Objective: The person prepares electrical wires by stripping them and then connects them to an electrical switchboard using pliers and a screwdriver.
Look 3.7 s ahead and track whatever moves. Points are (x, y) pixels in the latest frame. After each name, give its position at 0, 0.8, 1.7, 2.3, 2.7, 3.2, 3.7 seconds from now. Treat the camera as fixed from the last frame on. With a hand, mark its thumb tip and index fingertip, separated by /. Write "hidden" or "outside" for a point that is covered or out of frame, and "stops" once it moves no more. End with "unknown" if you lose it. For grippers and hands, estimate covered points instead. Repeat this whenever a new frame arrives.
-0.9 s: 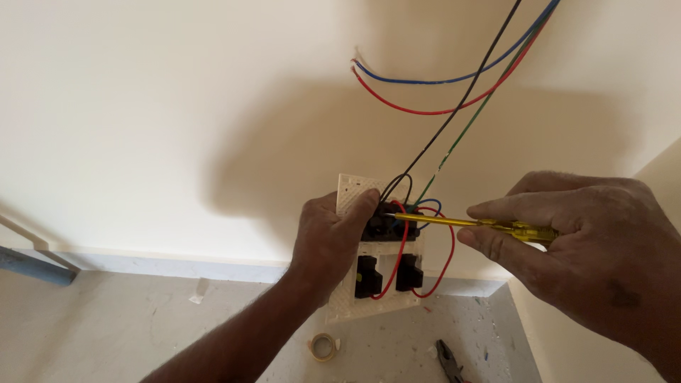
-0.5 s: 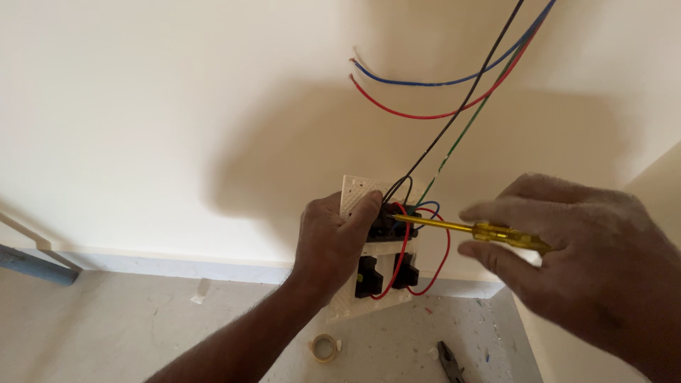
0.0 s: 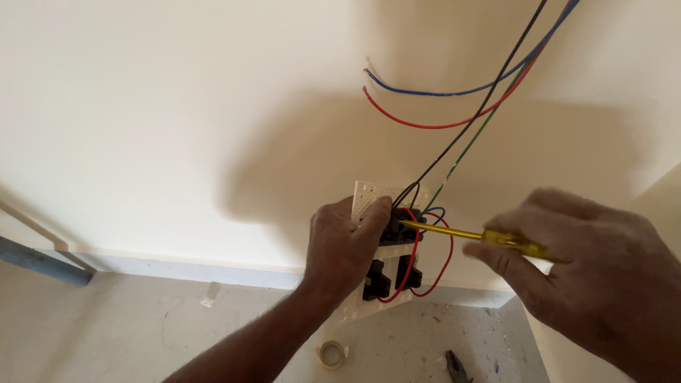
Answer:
white switchboard with black switches: (385, 253) (382, 250) (366, 244) stops
yellow screwdriver: (485, 237) (471, 240) (451, 242) (447, 253) (445, 254) (438, 256) (431, 255)
left hand: (386, 202)/(384, 229) (381, 201)/(374, 226) (374, 195)/(366, 222) (375, 202)/(370, 222) (373, 199)/(368, 220) (363, 198)/(365, 223) (362, 199)/(368, 219)
right hand: (479, 256)/(497, 241) (468, 253)/(486, 239) (457, 255)/(473, 237) (454, 268)/(472, 254) (453, 261)/(461, 257) (448, 258)/(446, 264) (441, 257)/(445, 271)

